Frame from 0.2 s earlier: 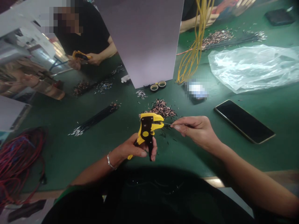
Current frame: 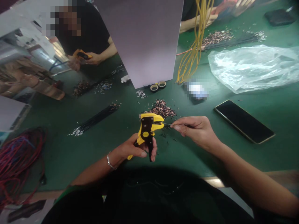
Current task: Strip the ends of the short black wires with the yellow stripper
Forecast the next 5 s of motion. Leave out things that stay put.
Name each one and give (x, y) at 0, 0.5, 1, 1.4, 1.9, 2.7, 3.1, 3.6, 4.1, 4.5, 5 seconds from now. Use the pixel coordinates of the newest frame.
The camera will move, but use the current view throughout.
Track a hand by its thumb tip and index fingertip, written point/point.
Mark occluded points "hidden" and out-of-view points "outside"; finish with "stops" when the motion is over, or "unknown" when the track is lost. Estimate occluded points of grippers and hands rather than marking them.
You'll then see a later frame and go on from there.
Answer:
yellow and black wire stripper: (146, 133) (146, 133) (146, 133) (145, 133) (145, 134) (135, 121) (139, 124) (142, 125) (147, 129) stops
short black wire: (169, 125) (168, 125) (169, 125) (169, 125) (169, 125) (165, 130) (159, 138) (166, 126) (164, 132) (163, 134) (162, 136)
left hand: (147, 157)/(155, 148) (148, 156)/(155, 147) (148, 155)/(155, 148) (150, 154)/(153, 148) (153, 153)/(149, 150) (147, 138)/(145, 132) (150, 139)/(148, 135) (150, 143)/(153, 133) (155, 149)/(158, 139) (156, 149)/(158, 140) (158, 146)/(156, 142)
right hand: (173, 127)/(172, 129) (173, 128)/(172, 129) (174, 128)/(171, 129) (174, 128)/(172, 129) (174, 127)/(171, 129) (171, 132)/(168, 135) (165, 139)/(163, 144) (171, 127)/(170, 132) (169, 132)/(169, 140) (168, 135)/(167, 143) (168, 137)/(167, 145)

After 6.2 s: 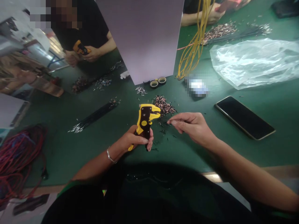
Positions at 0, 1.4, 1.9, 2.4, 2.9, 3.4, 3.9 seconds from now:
yellow and black wire stripper: (144, 123) (147, 129) (147, 130) (144, 127) (138, 118) (144, 122) (141, 122)
short black wire: (167, 122) (167, 122) (168, 123) (165, 121) (159, 132) (157, 138) (167, 124)
left hand: (148, 143)/(152, 136) (152, 150)/(154, 144) (153, 151)/(152, 147) (153, 146)/(150, 142) (150, 135)/(148, 129) (153, 138)/(151, 135) (149, 141)/(150, 134)
right hand: (171, 122)/(168, 124) (170, 124)/(167, 126) (170, 124)/(168, 126) (170, 124)/(168, 126) (164, 134)/(163, 137) (162, 139)/(159, 144) (169, 126)/(169, 127)

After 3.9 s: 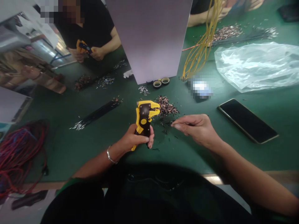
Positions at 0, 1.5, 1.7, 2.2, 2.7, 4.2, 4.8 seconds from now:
yellow and black wire stripper: (144, 121) (150, 129) (149, 130) (149, 129) (148, 129) (139, 116) (143, 118)
short black wire: (170, 124) (174, 121) (174, 121) (173, 121) (172, 120) (162, 133) (168, 125)
left hand: (152, 140)/(152, 134) (149, 152)/(158, 144) (150, 152)/(158, 143) (151, 152)/(157, 144) (154, 150)/(155, 145) (152, 134)/(149, 127) (152, 134)/(153, 127)
right hand: (173, 127)/(172, 127) (179, 122)/(178, 121) (178, 121)/(178, 121) (177, 122)/(177, 122) (177, 122)/(176, 122) (168, 135)/(166, 137) (172, 127)/(171, 128)

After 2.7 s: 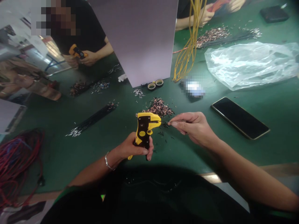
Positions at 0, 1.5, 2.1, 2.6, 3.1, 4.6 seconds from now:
yellow and black wire stripper: (143, 133) (134, 120) (138, 122) (144, 126) (145, 127) (148, 130)
short black wire: (166, 123) (157, 135) (163, 127) (169, 121) (168, 123) (159, 134)
left hand: (150, 154)/(151, 148) (147, 137)/(145, 130) (148, 138)/(149, 130) (150, 146)/(154, 134) (148, 149)/(156, 137) (156, 146)/(155, 141)
right hand: (171, 124)/(170, 124) (163, 138)/(162, 139) (167, 129)/(166, 130) (172, 121)/(171, 124) (172, 124)/(170, 126) (165, 135)/(163, 143)

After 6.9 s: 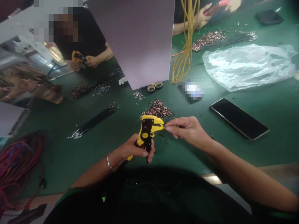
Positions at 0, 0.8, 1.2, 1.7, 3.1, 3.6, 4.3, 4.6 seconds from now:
yellow and black wire stripper: (146, 134) (146, 135) (143, 132) (141, 127) (145, 133) stops
left hand: (149, 156)/(153, 149) (151, 156)/(152, 150) (151, 151)/(147, 150) (149, 145)/(146, 141) (144, 156)/(154, 147) (145, 154)/(153, 147) stops

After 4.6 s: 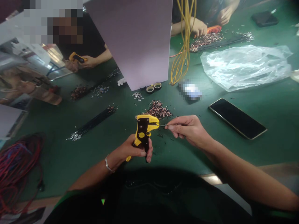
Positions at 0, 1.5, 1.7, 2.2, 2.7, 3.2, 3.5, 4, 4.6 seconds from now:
yellow and black wire stripper: (143, 134) (142, 135) (142, 136) (142, 133) (134, 126) (135, 123) (136, 125) (137, 123) (140, 127)
short black wire: (163, 126) (164, 126) (164, 126) (164, 126) (163, 127) (157, 137) (156, 138) (162, 130) (166, 125)
left hand: (147, 155)/(151, 148) (148, 156)/(150, 150) (149, 155)/(149, 151) (150, 150)/(146, 150) (144, 144)/(145, 138) (146, 138)/(145, 133) (147, 139)/(146, 135) (146, 138)/(145, 132) (146, 148)/(152, 135)
right hand: (167, 128)/(166, 129) (168, 127)/(166, 129) (168, 127)/(166, 129) (168, 128)/(166, 129) (167, 128)/(166, 129) (162, 139)/(162, 140) (161, 140)/(161, 143) (165, 131)/(165, 134) (170, 124)/(169, 128)

